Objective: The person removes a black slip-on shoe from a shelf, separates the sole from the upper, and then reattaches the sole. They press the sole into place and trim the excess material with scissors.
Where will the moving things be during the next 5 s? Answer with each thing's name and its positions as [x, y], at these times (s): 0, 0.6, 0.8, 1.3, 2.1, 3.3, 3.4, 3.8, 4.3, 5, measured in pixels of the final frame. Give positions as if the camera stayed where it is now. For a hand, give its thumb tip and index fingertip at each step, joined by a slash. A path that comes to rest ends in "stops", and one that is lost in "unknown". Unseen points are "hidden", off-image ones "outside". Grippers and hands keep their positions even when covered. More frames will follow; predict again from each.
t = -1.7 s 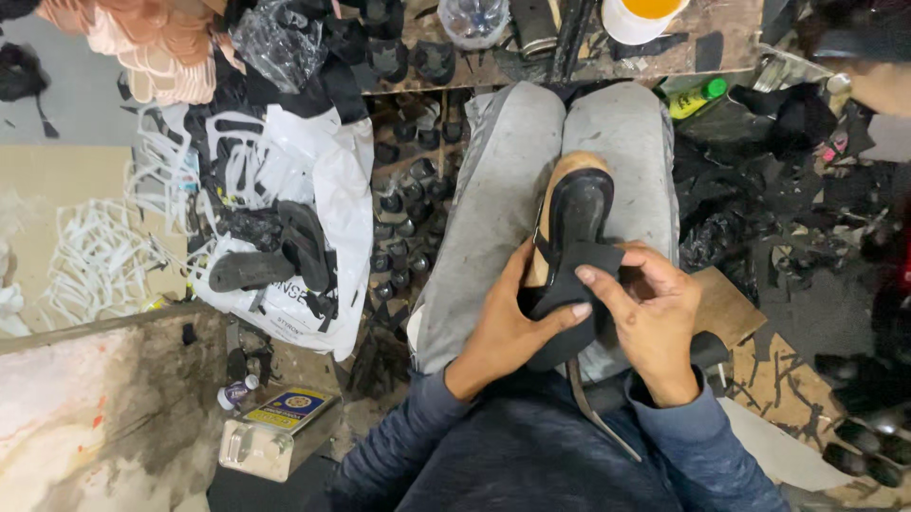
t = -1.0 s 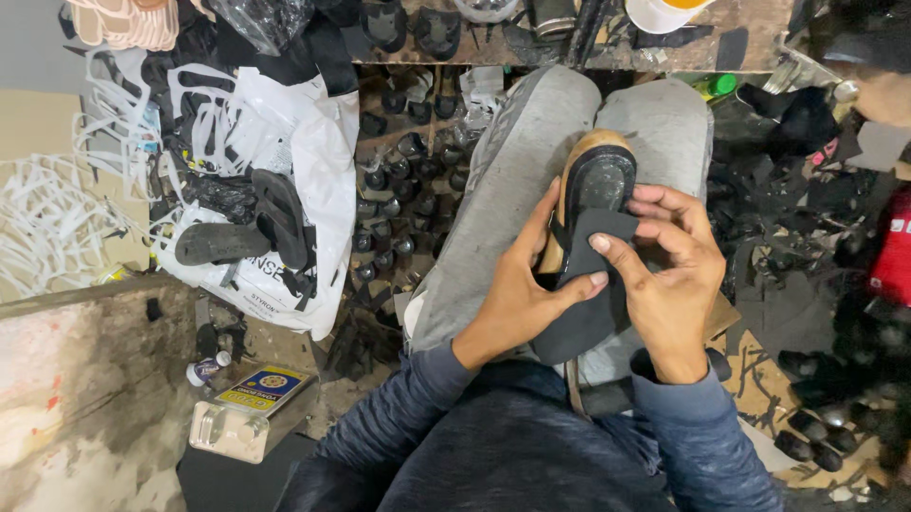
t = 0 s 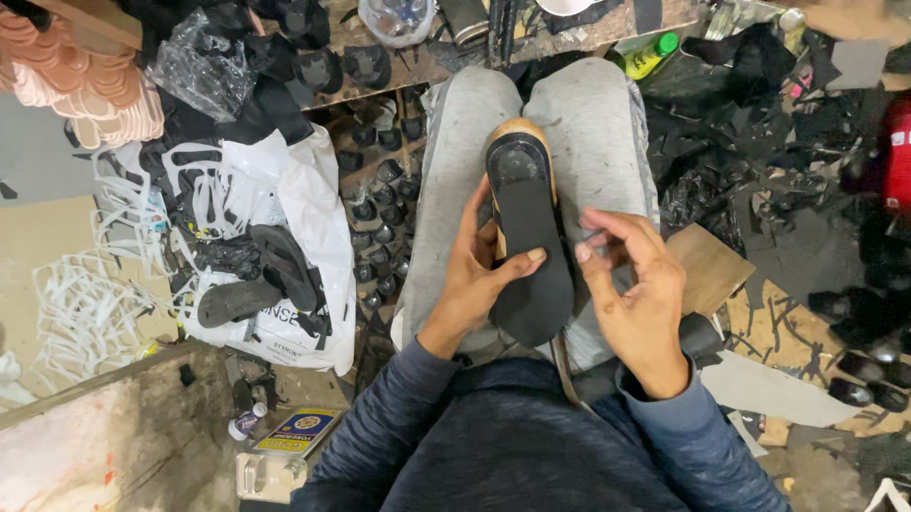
black shoe with black sole on a wooden last: [527, 230] [551, 221] [553, 222] [552, 222] [528, 245] [491, 241] [463, 230] [425, 226] [375, 243] [477, 233]
left hand: [539, 260]/[491, 177] [573, 258]/[511, 170] [575, 260]/[511, 166] [563, 247]/[510, 158] [533, 281]/[486, 187] [487, 224]/[453, 160] [450, 212]/[416, 153] [420, 205]/[373, 159] [385, 220]/[338, 176] [475, 211]/[455, 146]
right hand: [587, 248]/[590, 217] [557, 237]/[614, 146] [557, 235]/[614, 141] [561, 230]/[617, 144] [550, 266]/[564, 212] [560, 185]/[543, 148] [548, 142]/[529, 118] [447, 96]/[435, 67] [443, 272]/[434, 257] [527, 254]/[540, 178]

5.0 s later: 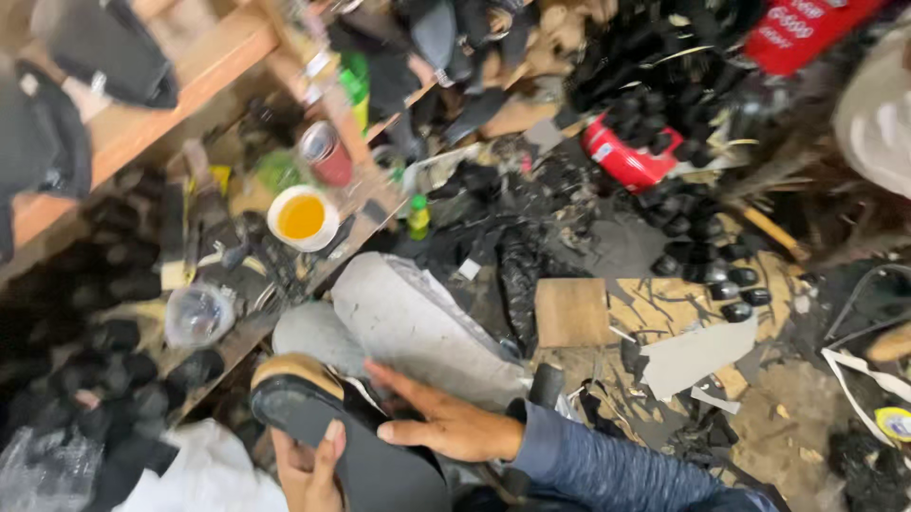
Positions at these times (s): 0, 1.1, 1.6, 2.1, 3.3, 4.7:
black shoe with black sole on a wooden last: [349, 444] [374, 420] [362, 431] [379, 422] [376, 435] [361, 441]
left hand: [341, 425]/[297, 386] [375, 427]/[312, 369] [358, 432]/[301, 379] [372, 429]/[315, 372] [360, 409]/[336, 365] [335, 407]/[322, 375]
right hand: [386, 436]/[369, 368] [390, 458]/[370, 361] [378, 476]/[360, 366] [395, 419]/[374, 348] [476, 396]/[459, 348] [575, 283]/[558, 264]

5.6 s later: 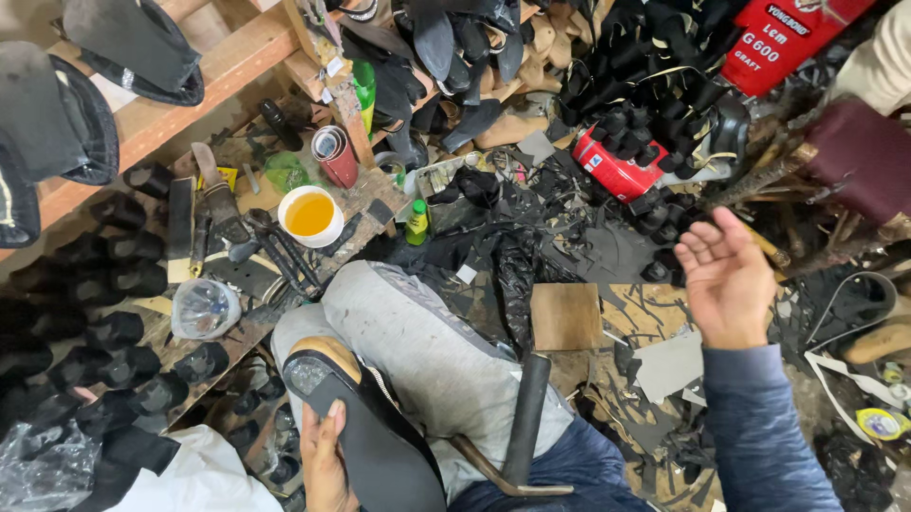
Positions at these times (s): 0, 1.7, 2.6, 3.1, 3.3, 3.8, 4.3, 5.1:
black shoe with black sole on a wooden last: [363, 432] [383, 412] [298, 427] [297, 426] [297, 427] [296, 426] [295, 429] [333, 409]
large red-handled scissors: hidden hidden [425, 386] [426, 388] [422, 391] [415, 392] [417, 391] [427, 320]
left hand: [339, 406]/[330, 372] [359, 391]/[333, 365] [281, 408]/[226, 375] [285, 409]/[230, 371] [285, 410]/[229, 372] [289, 410]/[234, 372] [290, 413]/[237, 370] [319, 391]/[274, 356]

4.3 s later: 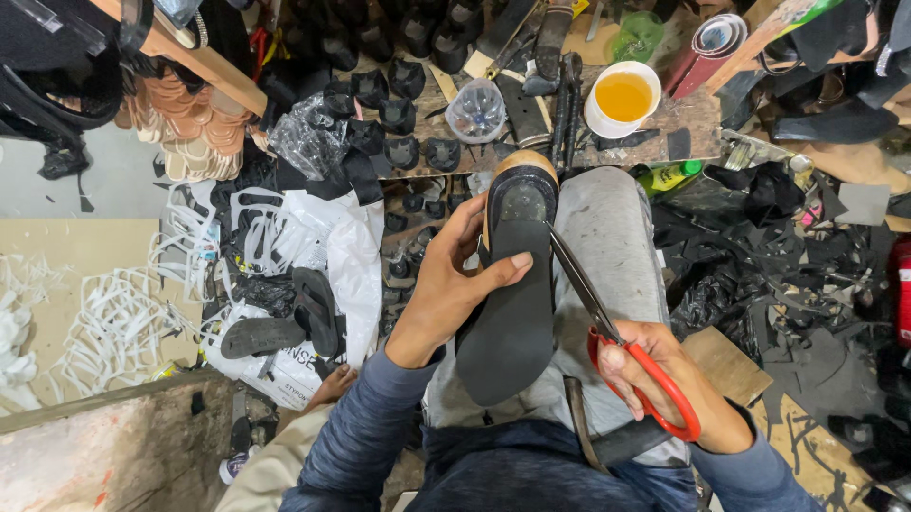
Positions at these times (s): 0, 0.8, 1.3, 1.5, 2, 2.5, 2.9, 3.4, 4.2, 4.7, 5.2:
black shoe with black sole on a wooden last: [512, 277] [538, 286] [577, 286] [577, 283] [564, 283] [565, 278] [566, 279] [563, 283] [578, 272] [573, 260] [560, 283]
large red-handled scissors: [612, 337] [682, 291] [689, 239] [692, 237] [709, 277] [670, 343] [668, 345] [695, 324] [707, 316] [748, 291] [717, 194]
left hand: [525, 264]/[504, 193] [548, 265]/[524, 203] [591, 268]/[566, 201] [592, 267]/[567, 199] [573, 259]/[549, 203] [574, 255]/[556, 194] [574, 256]/[561, 197] [570, 255]/[557, 203] [591, 253]/[559, 187] [573, 239]/[527, 179] [561, 264]/[521, 206]
right hand: [606, 345]/[615, 377] [629, 315]/[656, 324] [624, 250]/[664, 242] [627, 247]/[668, 239] [709, 301]/[672, 305] [712, 355]/[664, 394] [713, 351]/[665, 401] [740, 343]/[676, 379] [741, 324]/[688, 363] [737, 289]/[713, 319] [708, 227]/[733, 210]

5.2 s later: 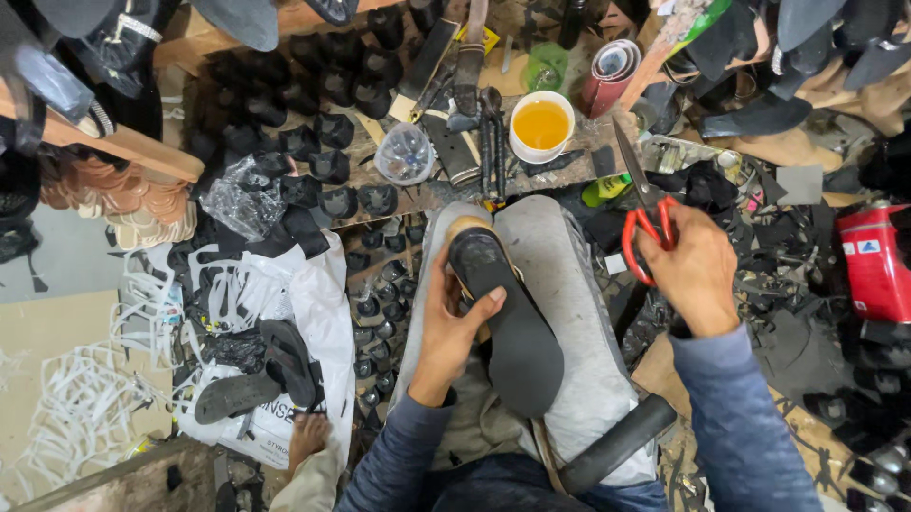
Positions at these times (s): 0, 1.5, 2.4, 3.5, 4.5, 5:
black shoe with black sole on a wooden last: [504, 314] [492, 262] [504, 257] [518, 247] [517, 259] [509, 261]
large red-handled scissors: [645, 203] [461, 113] stops
cobbler's hammer with curved metal head and black handle: [606, 452] [595, 453] [526, 356] [503, 328] [475, 318] [670, 432]
left hand: [500, 296]/[457, 242] [471, 257]/[386, 217] [482, 282]/[409, 225] [487, 272]/[416, 213] [485, 283]/[413, 236] [456, 257]/[411, 229]
right hand: [640, 237]/[661, 218] [650, 432]/[641, 386] [521, 326]/[535, 299] [504, 326]/[513, 303] [501, 315]/[512, 272] [598, 391]/[602, 365]

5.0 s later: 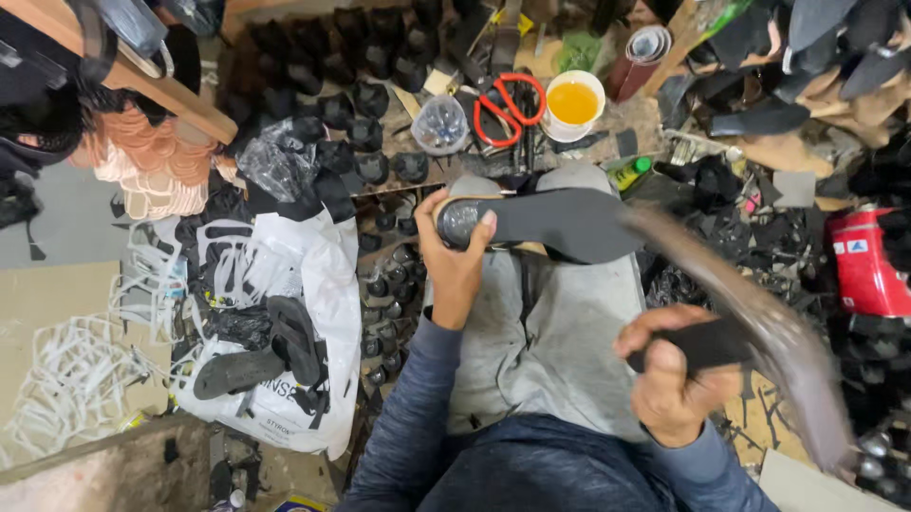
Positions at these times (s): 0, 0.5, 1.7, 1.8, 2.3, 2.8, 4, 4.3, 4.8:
black shoe with black sole on a wooden last: [541, 225] [540, 223] [502, 243] [493, 260] [507, 271] [526, 269] stops
cobbler's hammer with curved metal head and black handle: [719, 341] [675, 274] [607, 468] stops
left hand: [491, 219]/[448, 192] [482, 211]/[446, 188] [455, 246]/[407, 201] [461, 272]/[417, 236] [489, 311]/[461, 270] [495, 311]/[498, 279] [486, 322]/[492, 286] [489, 325]/[493, 298] [472, 314]/[486, 291]
right hand: [636, 329]/[638, 309] [659, 298]/[649, 308] [599, 289]/[629, 238] [549, 291]/[582, 233] [512, 305]/[530, 238] [515, 299]/[525, 247] [502, 317]/[522, 195] [505, 328]/[509, 221] [523, 325]/[490, 224]

